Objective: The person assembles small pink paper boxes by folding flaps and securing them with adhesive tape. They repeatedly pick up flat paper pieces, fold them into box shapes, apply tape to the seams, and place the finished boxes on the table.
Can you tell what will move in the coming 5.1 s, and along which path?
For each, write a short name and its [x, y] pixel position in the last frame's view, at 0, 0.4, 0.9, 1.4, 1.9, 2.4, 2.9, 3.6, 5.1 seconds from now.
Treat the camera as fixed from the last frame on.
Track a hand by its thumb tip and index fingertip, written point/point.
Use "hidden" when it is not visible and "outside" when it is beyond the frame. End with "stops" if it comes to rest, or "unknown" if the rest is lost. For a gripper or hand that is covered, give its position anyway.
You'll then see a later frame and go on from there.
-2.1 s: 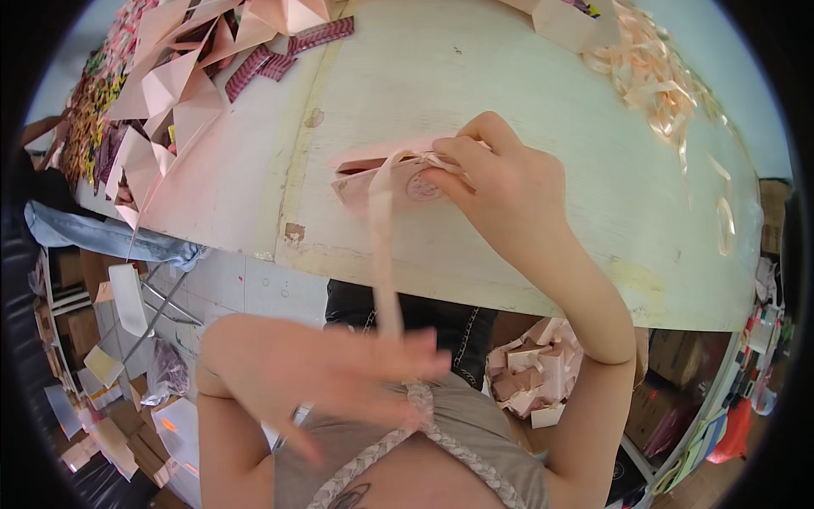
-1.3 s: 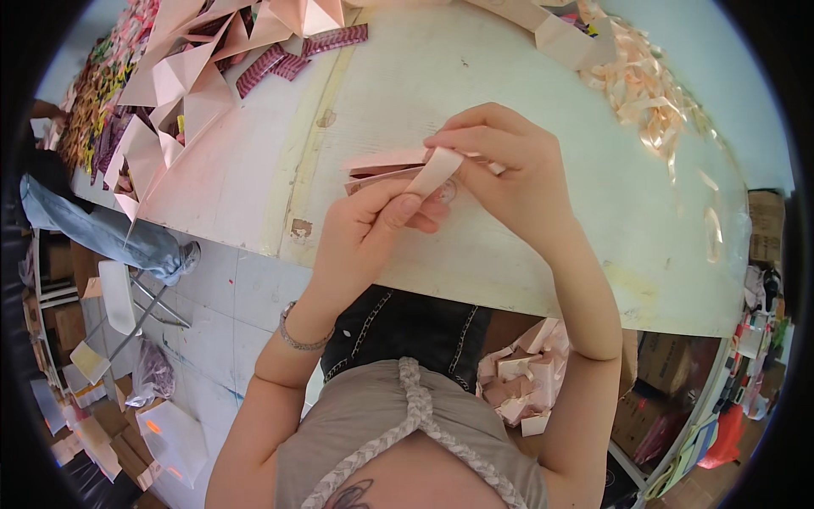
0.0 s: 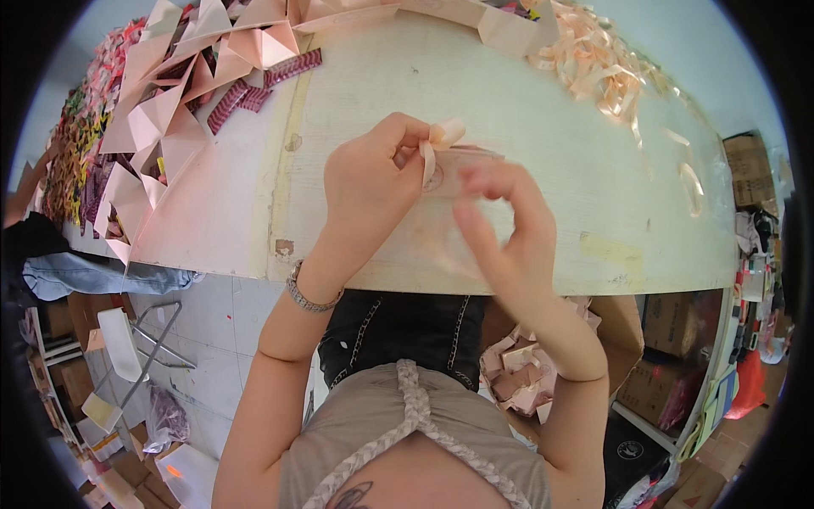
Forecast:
pink paper gift box: [452, 172] [451, 154] [455, 156] [434, 172] [430, 175] [429, 170] [420, 188] [575, 364] hidden
peach satin ribbon: [441, 136] [439, 152] [439, 156] [445, 162] [448, 156] [441, 151] [423, 168] hidden hidden
pink paper gift box: [123, 214] [123, 214] [123, 214] [123, 214] [123, 214] [123, 214] [123, 214] [123, 214] [507, 189]
left hand: [425, 146]/[428, 139] [414, 147]/[425, 117] [420, 152]/[431, 124] [416, 155]/[429, 129] [419, 173]/[426, 129] [412, 159]/[416, 149] [370, 176]/[360, 187] [170, 214]/[146, 190] [500, 130]/[496, 85]
right hand: [451, 212]/[467, 188] [423, 183]/[433, 165] [429, 185]/[426, 180] [437, 158]/[442, 135] [439, 157]/[448, 149] [446, 162]/[453, 142] [473, 153]/[481, 157] [617, 304]/[590, 253] [540, 254]/[544, 226]

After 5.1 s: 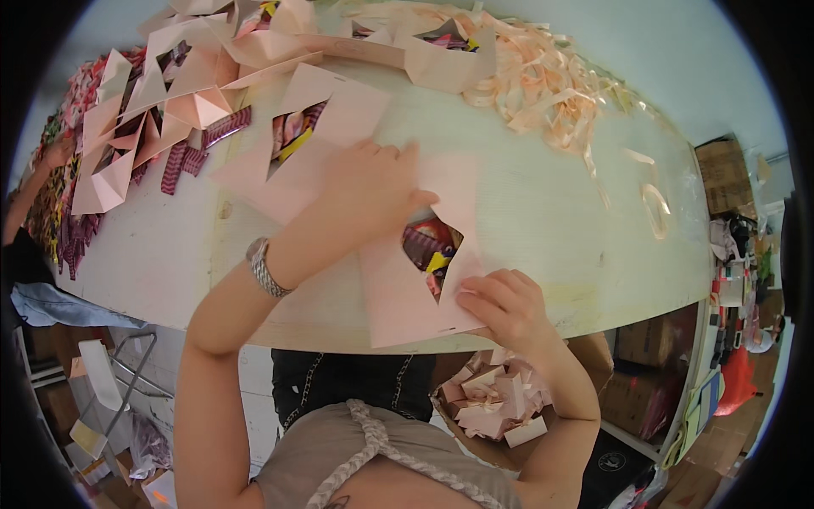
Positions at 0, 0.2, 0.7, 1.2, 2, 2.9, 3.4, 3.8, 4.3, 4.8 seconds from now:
pink paper gift box: [426, 252] [449, 233] [427, 231] [417, 227] [411, 221] [411, 227] [414, 228] [411, 254] [417, 270] [405, 266]
peach satin ribbon: hidden hidden hidden [494, 161] [480, 261] [415, 254] [407, 260] [409, 251] [412, 266] [417, 289]
peach satin ribbon: hidden hidden hidden hidden [543, 209] [527, 230] stops
left hand: [417, 191]/[413, 142] [432, 242]/[435, 201] [402, 262]/[409, 227] [402, 253]/[397, 222] [393, 253]/[384, 225] [391, 267]/[389, 234] [392, 269]/[390, 235] [397, 256]/[388, 247] [244, 243]/[274, 238] [325, 195]/[339, 120]
right hand: [465, 312]/[466, 288] [455, 249]/[478, 205] [463, 211]/[471, 193] [508, 172]/[512, 169] [454, 265]/[465, 250] [424, 246]/[419, 255] [408, 248]/[404, 256] [409, 248]/[412, 258] [524, 272]/[524, 265] [511, 240]/[472, 191]

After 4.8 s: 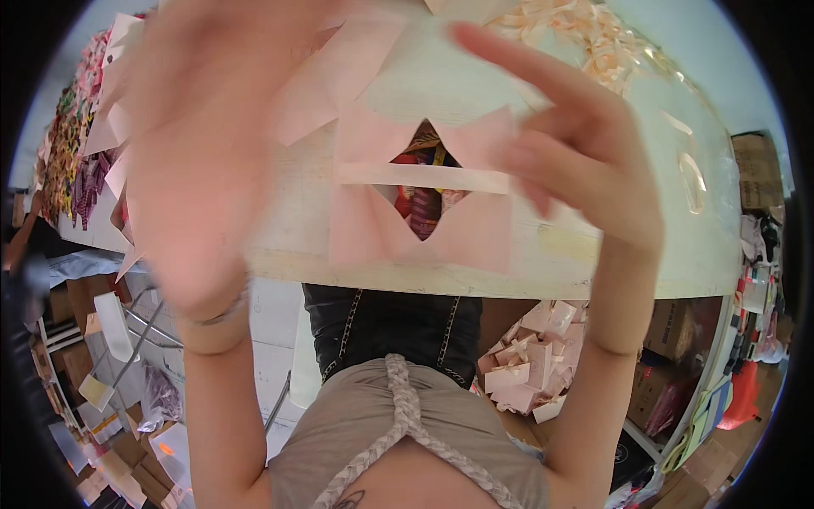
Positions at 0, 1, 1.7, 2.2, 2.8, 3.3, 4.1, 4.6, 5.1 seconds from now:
pink paper gift box: [424, 188] [419, 196] [387, 184] [378, 180] [366, 172] [345, 171] [415, 175] [437, 188] [461, 171]
peach satin ribbon: [424, 177] [412, 137] [379, 175] [346, 183] [353, 169] [364, 177] [379, 138] [398, 146] [444, 150]
left hand: [305, 34]/outside [386, 173]/[383, 166] [359, 178]/[360, 150] [358, 179]/[322, 169] [353, 275]/[374, 253] [368, 204]/[377, 198] [383, 157]/[370, 137] [425, 141]/[405, 92] [419, 151]/[426, 134]
right hand: [548, 136]/[500, 80] [426, 136]/[387, 118] [420, 173]/[430, 165] [385, 182]/[407, 190] [378, 159]/[376, 136] [387, 162]/[384, 147] [455, 53]/[423, 53] [294, 29]/[293, 14] [443, 190]/[450, 170]

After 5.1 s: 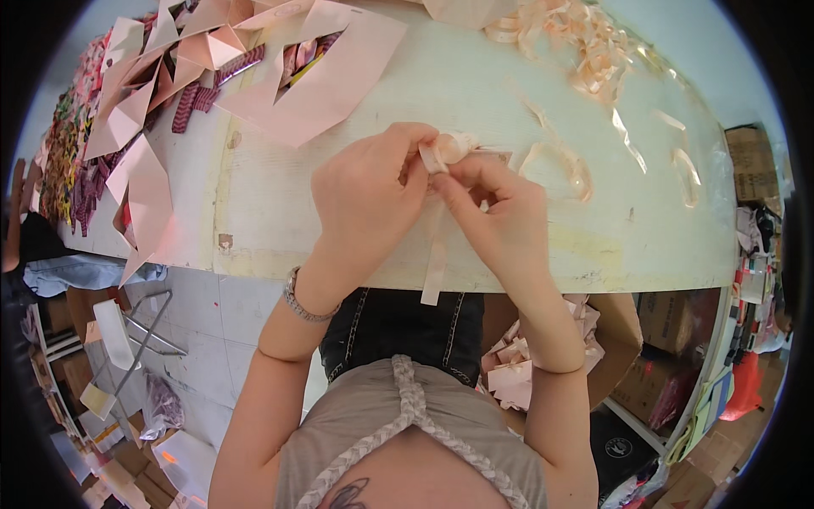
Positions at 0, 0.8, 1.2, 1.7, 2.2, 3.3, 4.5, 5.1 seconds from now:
pink paper gift box: [458, 172] [429, 174] [429, 175] [428, 176] [422, 179] hidden hidden hidden
peach satin ribbon: [441, 153] [437, 152] [445, 158] [436, 158] [424, 168] hidden hidden hidden
pink paper gift box: [312, 70] [312, 70] [312, 70] [312, 70] [312, 70] [295, 71] [405, 138] [400, 147]
peach satin ribbon: [557, 163] [557, 163] [557, 163] [557, 163] [557, 163] [557, 163] [557, 163] [530, 170]
left hand: [417, 154]/[425, 138] [416, 151]/[422, 127] [418, 168]/[426, 128] [416, 158]/[421, 146] [380, 175]/[366, 183] [225, 83]/[213, 69] [370, 158]/[374, 105] [361, 187]/[362, 137]
right hand: [441, 190]/[447, 172] [443, 159]/[440, 137] [450, 159]/[448, 146] [447, 158]/[449, 137] [470, 153]/[478, 150] [473, 126]/[456, 119] [418, 135]/[418, 119] [502, 91]/[507, 89]

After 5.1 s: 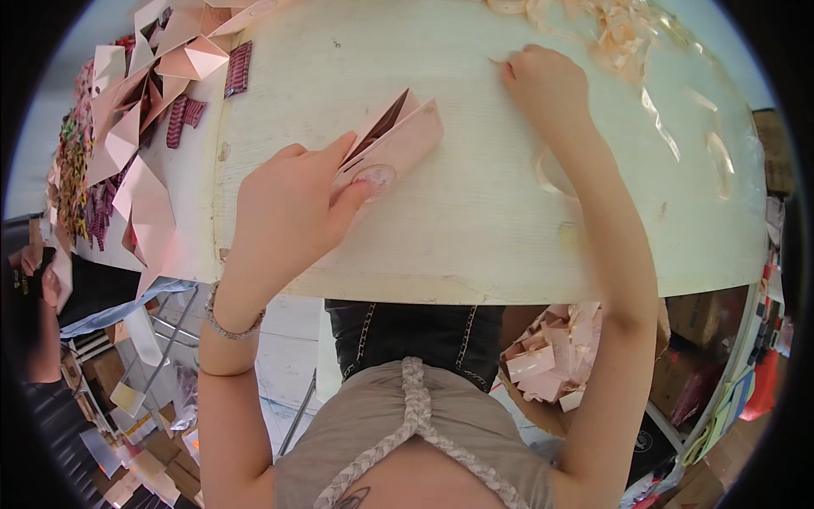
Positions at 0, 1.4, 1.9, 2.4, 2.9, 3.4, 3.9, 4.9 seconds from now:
pink paper gift box: [385, 150] [359, 230] [338, 239] [371, 232] [339, 232] [371, 198] [371, 173] [361, 170]
peach satin ribbon: [549, 159] [536, 169] [536, 169] [536, 169] [539, 186] [541, 203] [543, 220] [519, 218]
left hand: [353, 193]/[350, 137] [324, 281]/[324, 205] [330, 305]/[294, 243] [384, 284]/[307, 204] [347, 270]/[304, 164] [347, 220]/[347, 171] [354, 217]/[345, 168] [356, 221]/[335, 173]
right hand: [513, 67]/[519, 64] [415, 266]/[392, 237] [459, 267]/[431, 244] [447, 263]/[445, 259] [433, 233]/[401, 193] [452, 177]/[464, 142] [407, 212]/[387, 184] [368, 197]/[378, 184]

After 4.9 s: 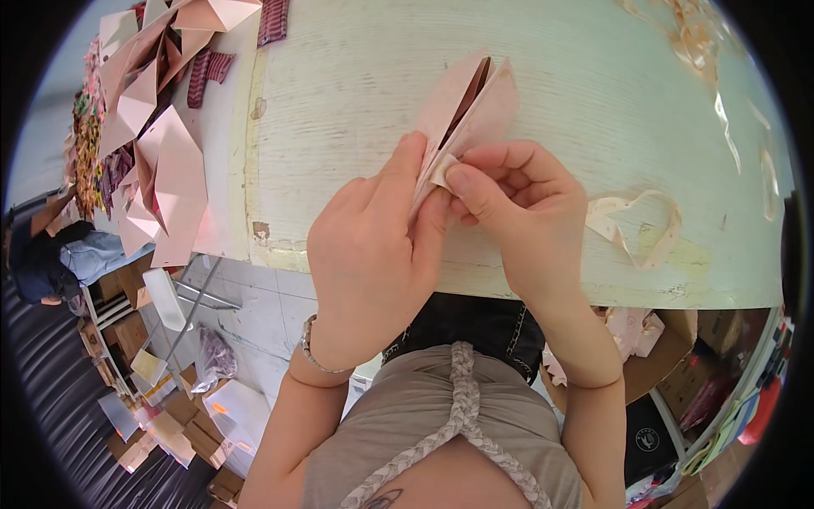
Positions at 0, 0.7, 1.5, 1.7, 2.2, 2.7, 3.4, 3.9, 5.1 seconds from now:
pink paper gift box: [458, 140] [455, 170] [238, 183] [210, 237] [272, 266] [394, 219] [427, 206] [447, 194] [425, 161]
peach satin ribbon: [617, 219] [618, 224] [388, 169] [353, 189] [252, 185] [387, 17] [418, 117] [452, 145] [454, 143]
left hand: [433, 198]/[411, 138] [420, 165]/[412, 158] [117, 116]/[139, 93] [95, 168]/[118, 146] [138, 81]/[158, 25] [346, 64]/[395, 17] [263, 188]/[262, 159] [364, 156]/[295, 155] [465, 192]/[459, 177]
right hand: [456, 172]/[465, 157] [450, 166]/[453, 154] [685, 164]/[654, 101] unknown

